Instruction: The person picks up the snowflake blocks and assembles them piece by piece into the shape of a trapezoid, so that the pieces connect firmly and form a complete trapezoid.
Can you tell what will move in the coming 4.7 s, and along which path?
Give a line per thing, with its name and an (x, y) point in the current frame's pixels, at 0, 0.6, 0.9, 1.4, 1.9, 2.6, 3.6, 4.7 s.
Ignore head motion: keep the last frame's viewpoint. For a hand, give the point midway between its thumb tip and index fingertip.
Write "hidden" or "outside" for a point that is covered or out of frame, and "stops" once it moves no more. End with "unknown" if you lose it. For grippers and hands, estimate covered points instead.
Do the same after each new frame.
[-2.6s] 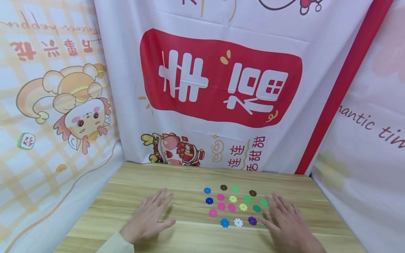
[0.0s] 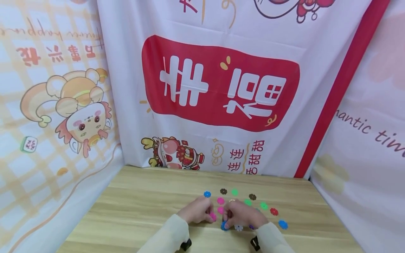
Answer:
pink snowflake block: (213, 216) (210, 217) (212, 217) (211, 218) (212, 218) (214, 225) (206, 227) (203, 225)
light blue snowflake block: (224, 226) (224, 215) (221, 214) (219, 216) (219, 216) (220, 220) (211, 221) hidden
right hand: (221, 223) (220, 215) (218, 215) (216, 217) (215, 216) (217, 221) (208, 203) (210, 204)

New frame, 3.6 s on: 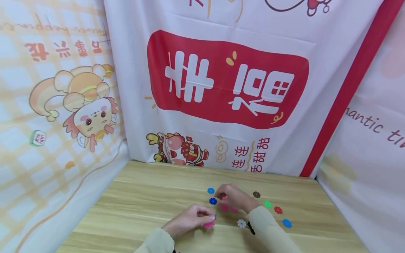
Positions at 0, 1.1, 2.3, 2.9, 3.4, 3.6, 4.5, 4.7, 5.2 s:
pink snowflake block: (209, 223) (206, 222) (208, 214) (209, 215) (212, 223) stops
dark blue snowflake block: (213, 201) (216, 201) (220, 210) (220, 212) (221, 212) (221, 212) (215, 210) stops
white snowflake block: (241, 223) (241, 223) (241, 223) (241, 223) (241, 223) (241, 223) (241, 223) (240, 223) (235, 211)
left hand: (210, 217) (207, 214) (213, 213) (216, 215) (217, 211) (217, 210) (210, 209) stops
right hand: (211, 200) (213, 201) (216, 211) (217, 212) (217, 212) (221, 211) (234, 224) (235, 222) (231, 210)

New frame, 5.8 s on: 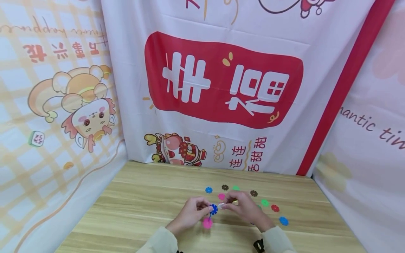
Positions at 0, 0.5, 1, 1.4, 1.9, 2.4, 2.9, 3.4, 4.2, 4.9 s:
pink snowflake block: (208, 223) (207, 223) (209, 225) (209, 228) (207, 233) (202, 233) (202, 233) (205, 229) (205, 227) (208, 229)
light blue snowflake block: (210, 216) (210, 217) (211, 218) (210, 221) (208, 225) (202, 226) (203, 226) (204, 223) stops
dark blue snowflake block: (214, 209) (214, 209) (215, 210) (213, 214) (209, 219) (203, 221) (204, 220) (205, 218) (207, 213) hidden
white snowflake block: (221, 205) (221, 206) (220, 207) (217, 209) (214, 211) (208, 212) (209, 211) (209, 209) (213, 212) (213, 212)

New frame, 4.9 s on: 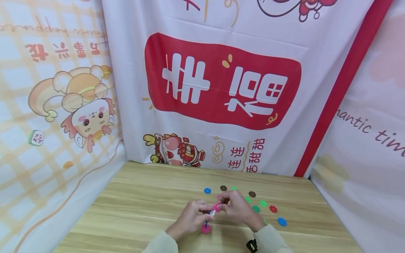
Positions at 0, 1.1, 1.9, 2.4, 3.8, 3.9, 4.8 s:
pink snowflake block: (206, 229) (200, 229) (202, 229) (203, 230) (206, 238) stops
light blue snowflake block: (206, 223) (199, 223) (201, 223) (201, 223) (204, 230) (205, 232) (203, 234)
dark blue snowflake block: hidden (197, 217) (199, 216) (198, 216) (202, 222) (203, 224) (200, 227)
white snowflake block: (212, 212) (202, 211) (203, 209) (202, 210) (205, 215) (206, 216) (203, 220)
pink snowflake block: (216, 207) (205, 204) (207, 203) (205, 203) (209, 208) (209, 209) (204, 208)
light blue snowflake block: (208, 190) (208, 190) (207, 191) (213, 196) (214, 206) (214, 206) (209, 207)
left hand: (212, 213) (201, 204) (202, 203) (201, 202) (204, 207) stops
right hand: (213, 208) (204, 192) (202, 192) (209, 197) (209, 206) (209, 207) (215, 199)

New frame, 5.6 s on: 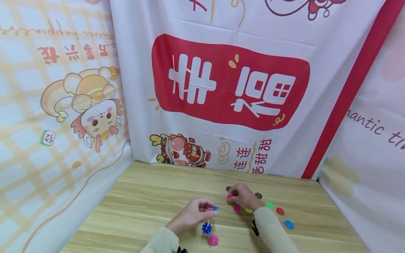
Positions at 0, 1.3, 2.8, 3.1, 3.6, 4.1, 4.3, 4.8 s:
pink snowflake block: (214, 240) (214, 237) (233, 229) (233, 229) (231, 235) (231, 236) (230, 237) (231, 240)
light blue snowflake block: (210, 234) (210, 232) (226, 229) (226, 229) (224, 234) (224, 235) stops
dark blue snowflake block: (206, 228) (207, 226) (220, 227) (219, 228) (218, 232) stops
pink snowflake block: (209, 210) (210, 209) (212, 217) (211, 217) (210, 218) stops
pink snowflake block: (230, 197) (221, 203) (215, 205) (214, 203) (212, 204) (213, 204) (213, 204) (216, 206)
pink snowflake block: (237, 209) hidden (236, 208) (236, 211) (228, 199) (220, 200) stops
left hand: (212, 210) (213, 208) (211, 204) stops
right hand: (223, 199) (214, 201) (231, 209) (231, 211) (223, 200) (217, 200) stops

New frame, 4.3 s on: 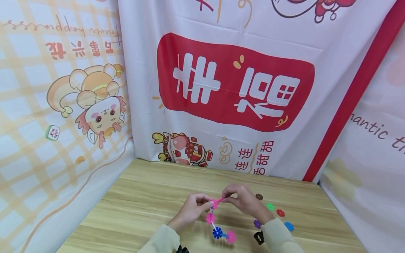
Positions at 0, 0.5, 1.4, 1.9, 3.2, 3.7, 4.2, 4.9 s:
pink snowflake block: (231, 237) (232, 240) (233, 224) (232, 223) (232, 221) (233, 221) (249, 222) (242, 212)
light blue snowflake block: (225, 235) (225, 237) (226, 224) (227, 223) (227, 222) (228, 222) (242, 223) (235, 215)
dark blue snowflake block: (217, 233) (219, 234) (221, 223) (220, 223) (221, 221) (222, 221) (236, 225) (230, 217)
white snowflake block: (213, 226) (215, 227) (216, 220) (216, 220) (217, 219) (218, 218) (231, 223) (224, 216)
pink snowflake block: (210, 219) (212, 220) (212, 214) (212, 215) (214, 214) (215, 214) (226, 219) (219, 214)
brown snowflake block: (230, 189) (230, 189) (230, 189) (230, 190) (230, 196) (229, 197) (230, 197) (220, 193)
left hand: (210, 202) (213, 203) (219, 201) (217, 201) (221, 202) (223, 203) (224, 197) (215, 193)
right hand: (217, 200) (217, 201) (228, 191) (225, 192) (226, 197) (226, 198) (225, 195) (234, 197)

